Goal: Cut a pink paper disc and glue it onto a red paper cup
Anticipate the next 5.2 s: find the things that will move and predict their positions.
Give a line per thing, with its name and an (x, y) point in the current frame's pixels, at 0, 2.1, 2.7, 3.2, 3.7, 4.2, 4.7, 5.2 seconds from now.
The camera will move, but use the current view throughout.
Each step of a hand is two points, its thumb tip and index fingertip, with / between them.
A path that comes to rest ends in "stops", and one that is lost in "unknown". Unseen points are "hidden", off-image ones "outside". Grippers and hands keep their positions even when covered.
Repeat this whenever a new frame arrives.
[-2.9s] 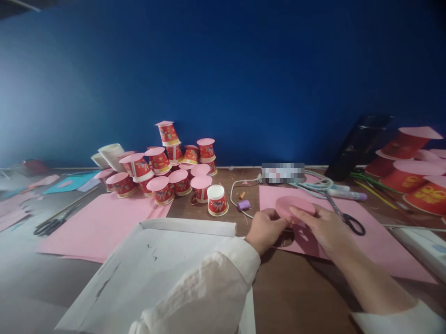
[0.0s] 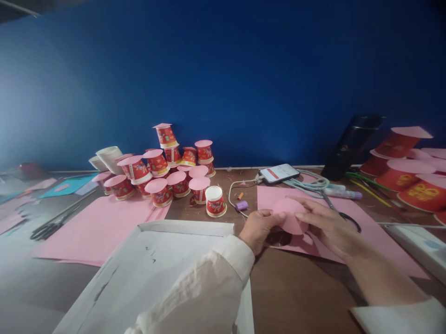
pink paper disc: (291, 215) (331, 196) (331, 198) (311, 199) (319, 204) stops
left hand: (292, 213)/(287, 218) (283, 187)/(287, 176) (281, 174)/(280, 162) (278, 192)/(277, 178) (261, 206)/(268, 198) (239, 200)/(242, 194) (236, 203)/(236, 204) (241, 202)/(242, 202)
right hand: (294, 210)/(286, 197) (325, 192)/(331, 185) (325, 191)/(334, 186) (311, 195)/(320, 184) (315, 194)/(318, 186) stops

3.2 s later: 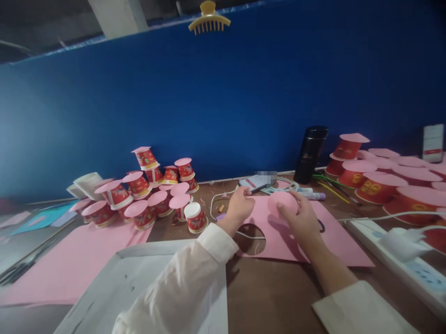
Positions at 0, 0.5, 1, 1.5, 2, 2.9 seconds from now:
purple glue cap: (221, 218) (219, 219) (222, 219) (225, 218) (227, 213) (230, 207)
left hand: (253, 202)/(252, 188) (239, 218)/(246, 209) (218, 214)/(223, 207) (216, 217)/(218, 217) (221, 215)/(223, 215) (229, 212)/(228, 205)

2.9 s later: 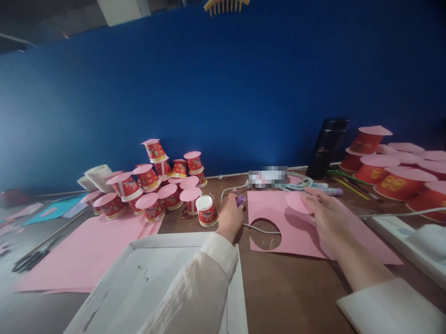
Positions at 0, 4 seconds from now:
red paper cup with white base: (206, 211) (269, 212)
white and purple glue stick: (326, 192) (310, 188)
left hand: (240, 206)/(238, 199) (276, 218)/(262, 200)

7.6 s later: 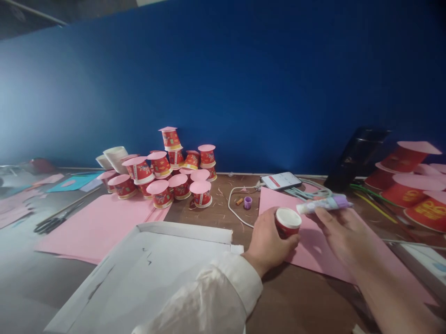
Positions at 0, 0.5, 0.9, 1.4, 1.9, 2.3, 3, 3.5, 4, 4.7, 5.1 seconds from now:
left hand: (297, 237)/(284, 209) (297, 235)/(289, 217) (298, 236)/(283, 215) (295, 235)/(284, 213) (294, 237)/(278, 207) (300, 239)/(280, 208) (297, 238)/(281, 208) (298, 237)/(284, 212) (299, 237)/(289, 216) (299, 237)/(294, 218) (299, 237)/(294, 217)

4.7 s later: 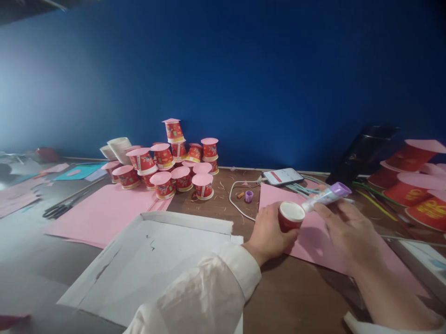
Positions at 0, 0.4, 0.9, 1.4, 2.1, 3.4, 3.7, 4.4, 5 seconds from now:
red paper cup with white base: (291, 218) (291, 219) (286, 215) (281, 209) (284, 212) stops
white and purple glue stick: (325, 197) (324, 195) (322, 194) (316, 173) (293, 184) (290, 191) stops
left hand: (298, 230)/(294, 212) (299, 231)/(294, 212) (294, 226)/(287, 203) (288, 219)/(280, 197) (292, 221)/(290, 206) stops
right hand: (313, 202)/(311, 194) (313, 202)/(311, 200) (313, 200)/(310, 197) (307, 177)/(306, 176) (287, 190)/(287, 181) (287, 196)/(283, 191) stops

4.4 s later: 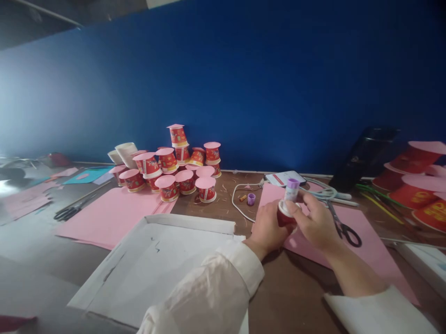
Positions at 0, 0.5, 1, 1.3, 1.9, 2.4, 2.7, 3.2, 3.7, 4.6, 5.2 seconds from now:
white and purple glue stick: (291, 192) (291, 194) (300, 196) (306, 197) (308, 195) (309, 196) (314, 196) (317, 192) (306, 194) (302, 195) (302, 192)

